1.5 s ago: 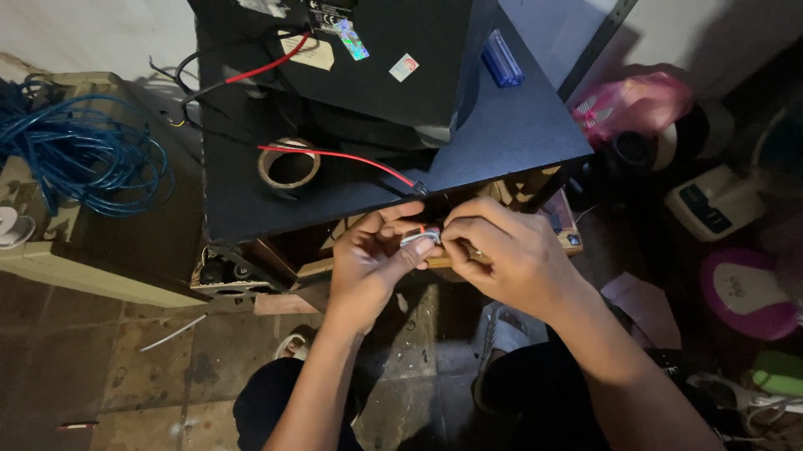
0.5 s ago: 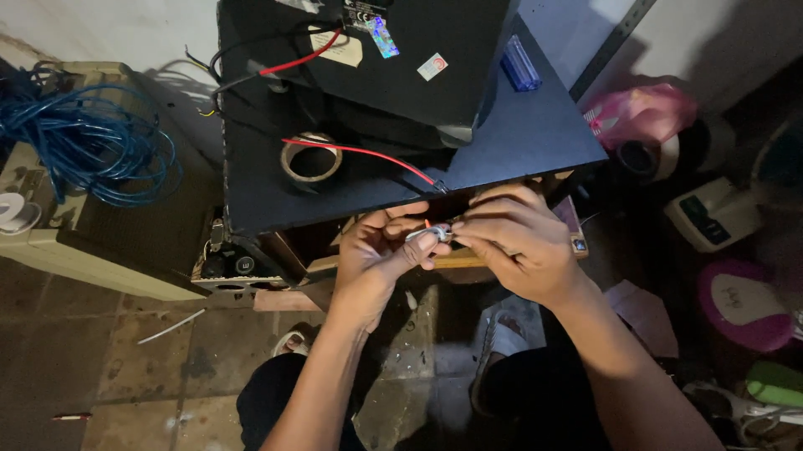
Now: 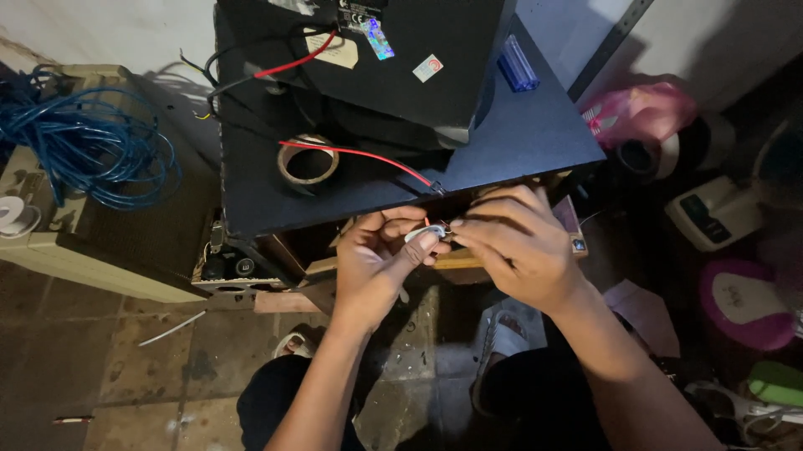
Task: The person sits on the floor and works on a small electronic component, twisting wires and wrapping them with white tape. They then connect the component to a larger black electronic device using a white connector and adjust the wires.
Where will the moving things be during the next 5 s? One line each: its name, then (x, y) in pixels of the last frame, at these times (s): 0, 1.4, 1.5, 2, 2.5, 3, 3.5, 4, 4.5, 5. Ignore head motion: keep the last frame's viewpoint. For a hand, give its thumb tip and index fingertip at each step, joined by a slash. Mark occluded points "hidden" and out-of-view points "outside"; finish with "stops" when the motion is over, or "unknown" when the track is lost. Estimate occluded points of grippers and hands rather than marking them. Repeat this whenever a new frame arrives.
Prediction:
small white wire connector with orange levers: (425, 233) (433, 235) (431, 235) (433, 235) (427, 236) (426, 236) (430, 234) (432, 235) (434, 236) (455, 240)
left hand: (436, 237)/(424, 216) (447, 242)/(431, 216) (448, 241)/(432, 215) (447, 239)/(432, 213) (436, 232)/(433, 217) (438, 238)/(436, 216) (444, 241)/(419, 203) (445, 242)/(424, 202) (448, 243)/(426, 202) (451, 243)/(449, 220)
right hand: (458, 230)/(456, 234) (461, 226)/(460, 233) (460, 226)/(458, 235) (458, 232)/(461, 241) (453, 238)/(452, 247) (452, 234)/(451, 232) (466, 229)/(457, 221) (466, 227)/(461, 213) (464, 227)/(459, 240) (470, 224)/(468, 230)

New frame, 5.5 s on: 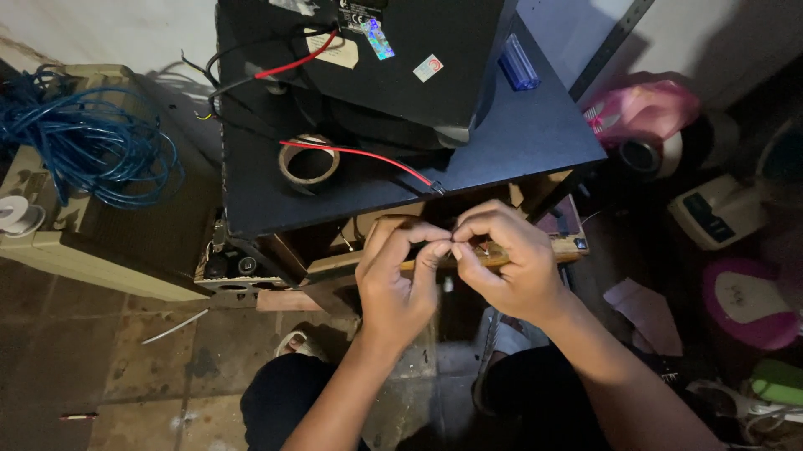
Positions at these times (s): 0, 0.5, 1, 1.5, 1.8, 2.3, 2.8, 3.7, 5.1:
small white wire connector with orange levers: (451, 245) (447, 250) (443, 255) (446, 264) (453, 253) (454, 240) (445, 245) (451, 256) (451, 258)
thin black wire with stripped ends: (452, 238) (453, 235) (449, 239) (457, 240) (467, 237) (469, 229) (469, 228) (481, 244) (484, 250)
left hand: (442, 236)/(447, 236) (451, 244)/(440, 227) (442, 229)/(445, 235) (449, 230)/(451, 240) (429, 221)/(433, 240) (472, 240)/(477, 224) (461, 238)/(463, 238) (475, 243)/(483, 246) (475, 245)/(481, 251)
right hand: (457, 237)/(455, 243) (457, 236)/(460, 232) (460, 234)/(457, 235) (466, 229)/(464, 229) (476, 228)/(473, 223) (476, 230)/(471, 223) (480, 228)/(482, 197) (494, 236)/(489, 243) (492, 247)/(489, 256)

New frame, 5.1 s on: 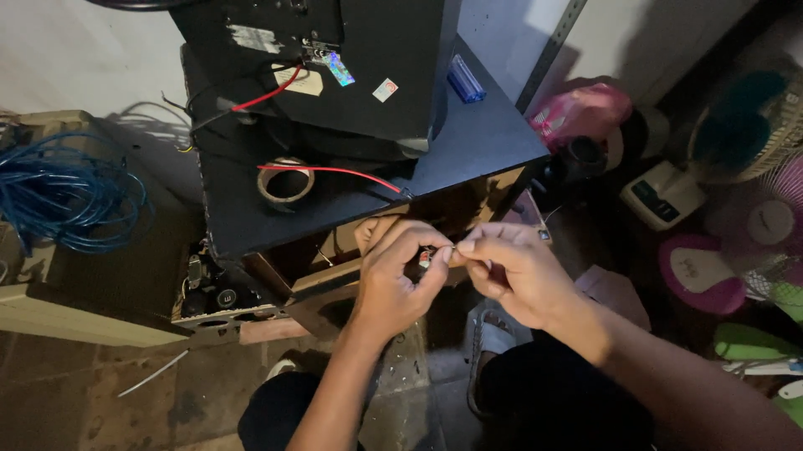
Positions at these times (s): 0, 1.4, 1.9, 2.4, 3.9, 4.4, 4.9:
right hand: (461, 245)/(460, 253) (464, 260)/(465, 240) (459, 249)/(458, 253) (459, 261)/(459, 245) (475, 239)/(469, 267) (467, 245)/(452, 247) (470, 242)/(469, 242)

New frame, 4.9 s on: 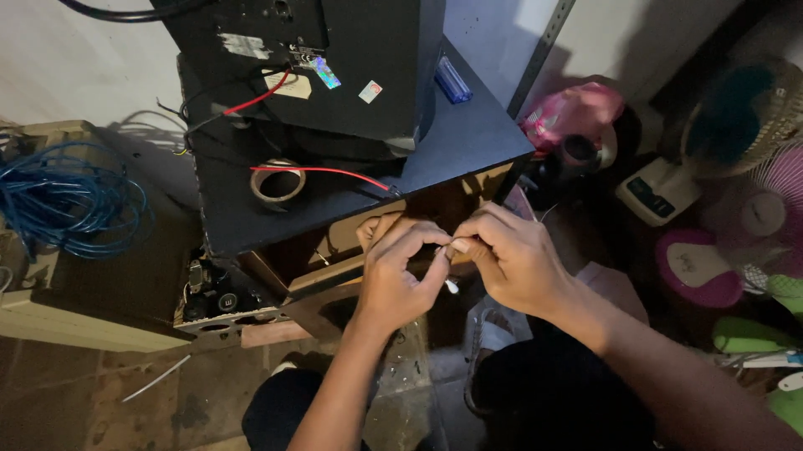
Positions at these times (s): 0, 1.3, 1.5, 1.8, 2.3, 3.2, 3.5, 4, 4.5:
left hand: (446, 246)/(450, 244) (442, 256)/(445, 256) (440, 257)/(444, 260) (441, 257)/(446, 265) (439, 256)/(449, 245) (449, 263)/(448, 235) (458, 267)/(443, 241) (454, 267)/(438, 243) (448, 263)/(438, 241)
right hand: (458, 237)/(456, 238) (451, 232)/(436, 244) (446, 244)/(432, 252) (442, 252)/(431, 250) (438, 259)/(430, 244) (462, 239)/(449, 228) (482, 216)/(481, 197) (449, 250)/(446, 240) (447, 250)/(450, 245)

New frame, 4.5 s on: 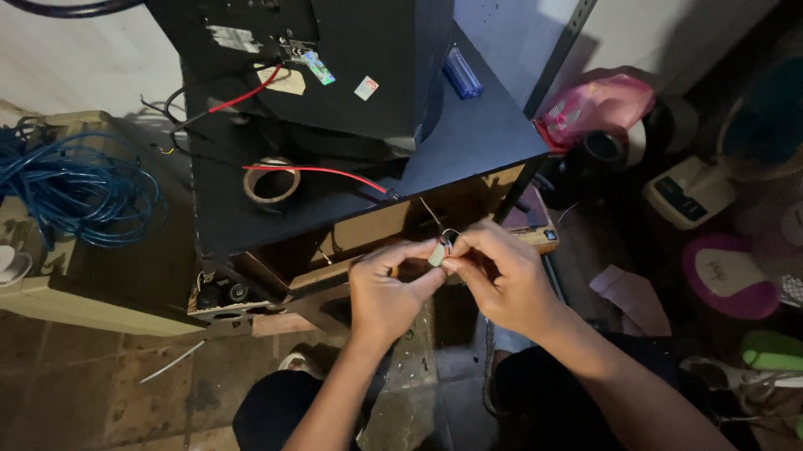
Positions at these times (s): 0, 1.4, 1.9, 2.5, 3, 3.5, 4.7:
small white wire connector with orange levers: (439, 253) (420, 256) (415, 247) (415, 251) (405, 253) (412, 252) (421, 246)
thin black wire with stripped ends: (448, 236) (427, 239) (420, 221) (422, 235) (414, 246) (418, 248) (429, 237)
left hand: (451, 268)/(441, 245) (428, 270)/(423, 246) (416, 259)/(400, 222) (422, 266)/(416, 238) (405, 259)/(416, 245) (416, 257)/(419, 246) (424, 253)/(436, 235)
right hand: (448, 256)/(451, 251) (430, 235)/(426, 233) (425, 223)/(425, 208) (424, 224)/(424, 220) (419, 248)/(417, 238) (425, 250)/(419, 256) (440, 240)/(436, 237)

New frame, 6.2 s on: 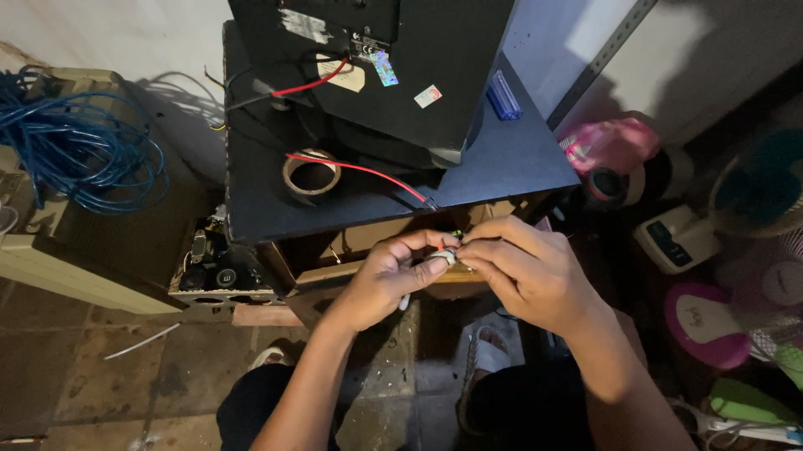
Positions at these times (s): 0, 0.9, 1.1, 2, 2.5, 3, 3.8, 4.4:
small white wire connector with orange levers: (442, 257) (441, 254) (441, 255) (442, 258) (441, 255) (439, 248) (432, 243) (433, 242)
left hand: (452, 260)/(461, 241) (451, 260)/(458, 242) (449, 258)/(458, 243) (450, 265)/(456, 249) (447, 258)/(443, 237) (446, 255)/(447, 234) (434, 251)/(444, 233) (440, 246)/(447, 237)
right hand: (471, 249)/(461, 254) (466, 253)/(459, 249) (468, 251)/(457, 252) (467, 256)/(464, 237) (470, 253)/(468, 237) (464, 248)/(466, 228) (457, 244)/(458, 245) (461, 243)/(465, 243)

